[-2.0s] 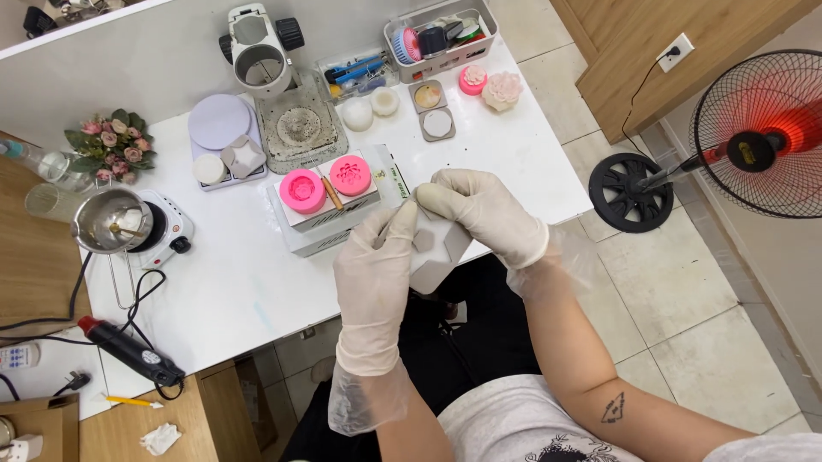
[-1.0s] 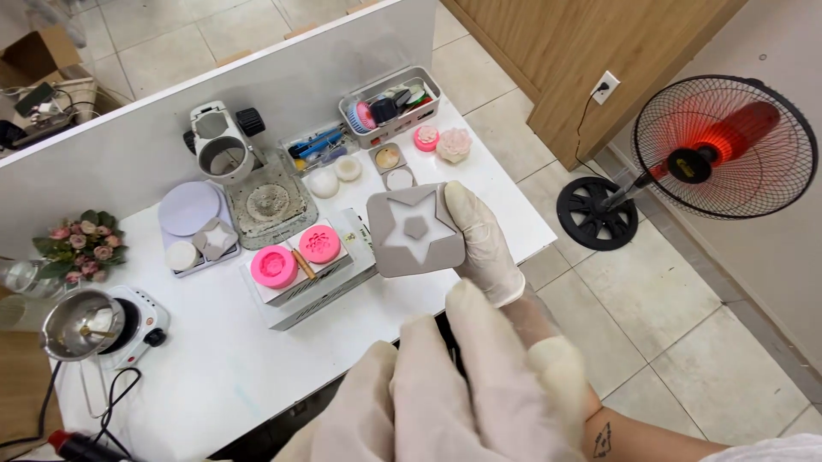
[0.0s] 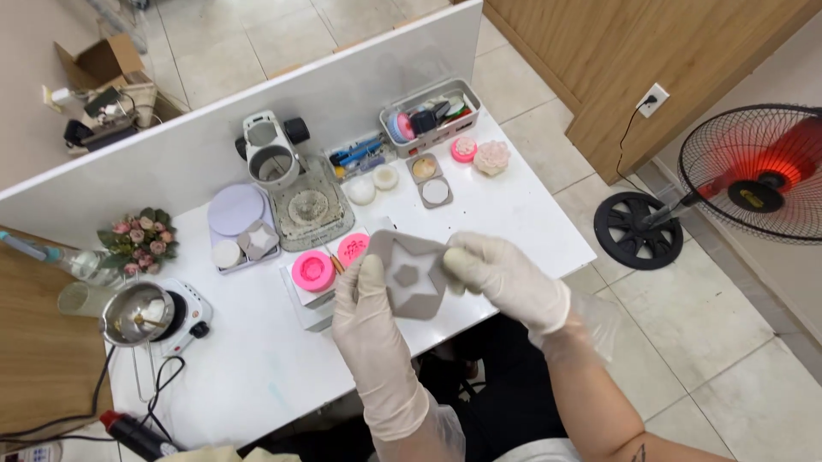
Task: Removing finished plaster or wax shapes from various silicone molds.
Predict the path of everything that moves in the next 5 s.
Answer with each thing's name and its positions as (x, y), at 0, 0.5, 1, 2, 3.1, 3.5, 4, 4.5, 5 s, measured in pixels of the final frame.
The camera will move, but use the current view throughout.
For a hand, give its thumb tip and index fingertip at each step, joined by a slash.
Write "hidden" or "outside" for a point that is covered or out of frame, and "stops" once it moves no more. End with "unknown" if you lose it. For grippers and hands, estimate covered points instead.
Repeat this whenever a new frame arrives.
grey silicone star mold with pentagon core: (408, 275) (431, 296) (397, 261) (425, 270) (431, 261) stops
white cast star with pentagon hole: (407, 275) (427, 295) (396, 259) (425, 267) (431, 259) (429, 258) (436, 259) (440, 263) (445, 265)
left hand: (363, 265)/(376, 256) (397, 266)/(402, 261) (350, 256)/(360, 252) (376, 257)/(404, 232) (391, 253)/(405, 231) (404, 253)/(408, 230) (409, 249)/(416, 224) (408, 250)/(419, 227) (402, 253)/(423, 231)
right hand: (444, 256)/(439, 277) (433, 266)/(450, 283) (416, 244)/(405, 258) (448, 231)/(414, 234) (460, 232)/(429, 232) (449, 236)/(423, 233) (448, 234)/(422, 234) (444, 240)/(422, 239) (453, 234)/(424, 232)

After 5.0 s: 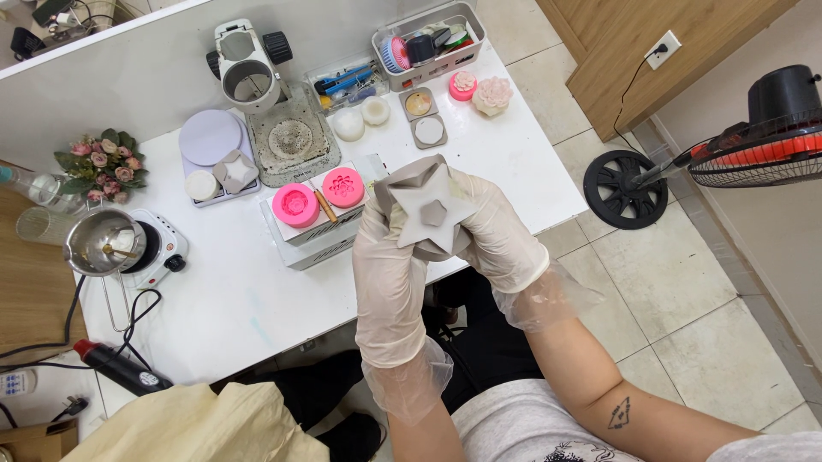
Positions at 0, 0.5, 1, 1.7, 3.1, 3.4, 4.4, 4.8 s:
grey silicone star mold with pentagon core: (423, 208) (401, 202) (389, 198) (384, 189) (460, 225) (452, 217) (445, 220) (445, 220)
white cast star with pentagon hole: (433, 212) (399, 194) (375, 195) (390, 188) (474, 174) (489, 182) (472, 235) (469, 240)
left hand: (387, 197)/(410, 174) (384, 196)/(383, 173) (365, 206)/(359, 180) (385, 202)/(364, 183) (471, 225)/(467, 219) (454, 213)/(434, 214) (452, 222)/(463, 218) (446, 226)/(463, 226)
right hand: (443, 178)/(411, 176) (420, 165)/(394, 168) (403, 188)/(382, 170) (401, 189)/(397, 162) (506, 161)/(478, 160) (512, 183)/(491, 180) (488, 204)/(462, 212) (484, 209)/(461, 219)

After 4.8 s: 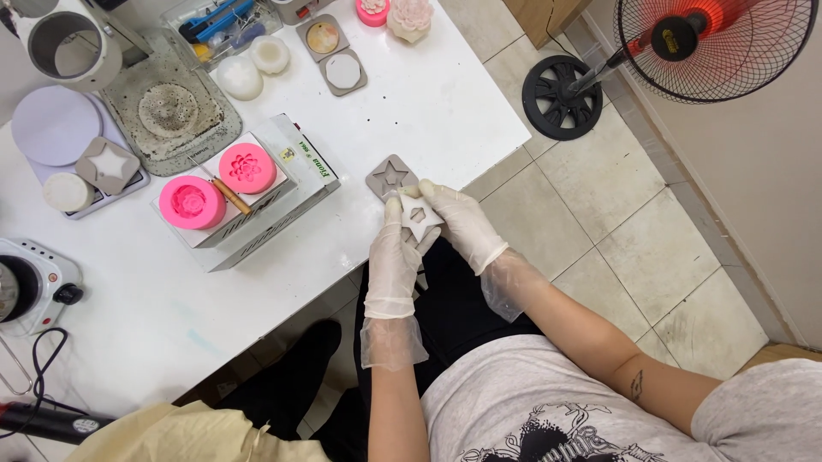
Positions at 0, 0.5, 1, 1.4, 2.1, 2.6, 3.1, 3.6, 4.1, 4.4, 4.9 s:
grey silicone star mold with pentagon core: (392, 180) (392, 180) (392, 180) (392, 180) (390, 183) (378, 130) (365, 114) stops
white cast star with pentagon hole: (417, 216) (413, 202) (386, 179) (386, 179) (390, 181) (377, 126) (365, 110) stops
left hand: (389, 203)/(409, 194) (380, 232)/(382, 236) (372, 238)/(378, 243) (373, 239)/(377, 244) (382, 241)/(387, 245) (374, 250)/(380, 255) (366, 254)/(372, 260) (335, 274)/(336, 279) (97, 265)/(84, 270) (162, 197)/(104, 172) (184, 191)/(134, 164)
right hand: (429, 180)/(404, 193) (419, 188)/(433, 206) (394, 168)/(392, 177) (396, 176)/(401, 172) (383, 220)/(415, 153) (365, 159)/(406, 106) (353, 143)/(392, 85) (380, 145)/(417, 90) (408, 105)/(429, 76) (423, 125)/(444, 94) (433, 131)/(449, 103)

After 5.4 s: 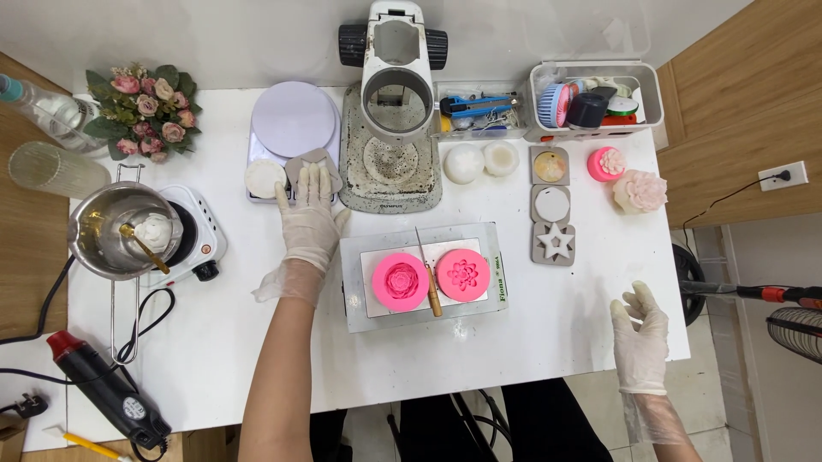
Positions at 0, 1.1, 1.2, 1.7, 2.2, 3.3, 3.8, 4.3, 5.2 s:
grey silicone star mold with small peg: (313, 175) (316, 184) (315, 181) (336, 247) outside outside outside outside outside
solid white cast star with small hole: (313, 173) hidden hidden hidden (561, 410) outside outside (600, 461) outside
left hand: (349, 210)/(323, 166) (335, 192)/(316, 165) (337, 191)/(316, 152) (265, 229)/(339, 194) (613, 447)/(565, 370) outside outside outside outside
right hand: (616, 306)/(636, 286) (613, 322)/(625, 304) (614, 320)/(627, 302) (664, 317)/(670, 298) outside/(616, 398) outside outside outside outside

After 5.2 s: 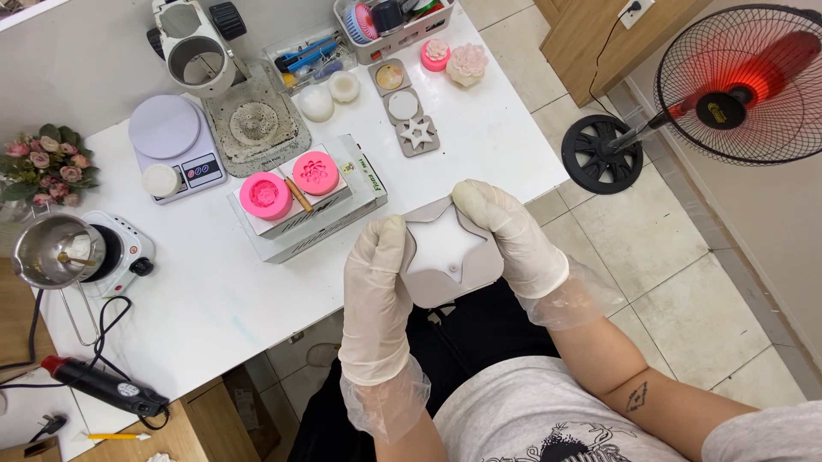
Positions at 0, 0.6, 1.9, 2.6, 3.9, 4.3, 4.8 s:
grey silicone star mold with small peg: (446, 252) (409, 234) (428, 239) (423, 196) (423, 224) (419, 223) (415, 224)
solid white cast star with small hole: (442, 245) (409, 234) (426, 236) (425, 196) (423, 227) stops
left hand: (395, 227)/(403, 237) (372, 219)/(379, 234) (382, 211)/(389, 223) (363, 230)/(380, 223) (372, 206)/(384, 212) (364, 207)/(380, 209) (362, 211)/(379, 199)
right hand: (466, 190)/(440, 196) (442, 191)/(450, 200) (441, 191)/(439, 208) (455, 173)/(448, 192) (444, 183)/(430, 193) (441, 178)/(446, 203) (433, 180)/(442, 203)

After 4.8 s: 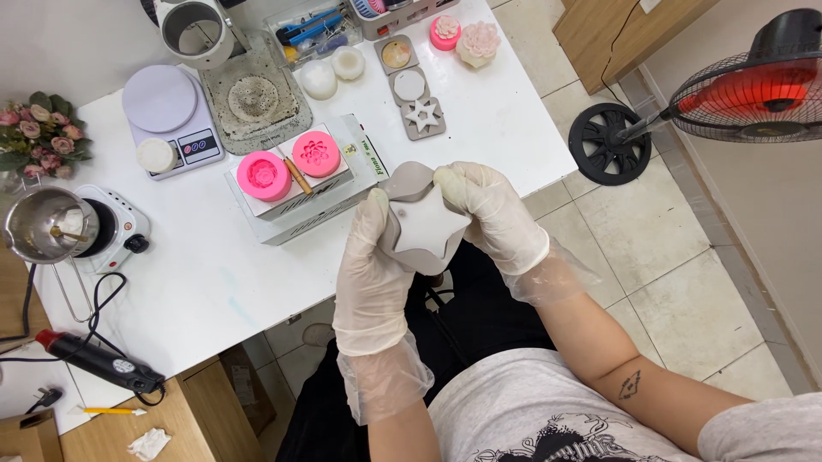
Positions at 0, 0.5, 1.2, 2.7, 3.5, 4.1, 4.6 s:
grey silicone star mold with small peg: (423, 219) (421, 215) (441, 202) (452, 214) (454, 224) (465, 221) (472, 230)
solid white cast star with small hole: (428, 222) (429, 213) (453, 203) (461, 216) (469, 220) (492, 212) (503, 221)
left hand: (368, 204)/(386, 192) (374, 199)/(400, 177) (400, 196)/(417, 203) (431, 182)/(421, 206) (408, 191)/(429, 197) (434, 189)/(427, 182) (456, 196)/(437, 182)
right hand: (444, 173)/(451, 198) (439, 170)/(441, 188) (450, 178)/(435, 159) (446, 200)/(439, 166) (454, 194)/(439, 173) (453, 208)/(445, 173) (466, 219)/(453, 176)

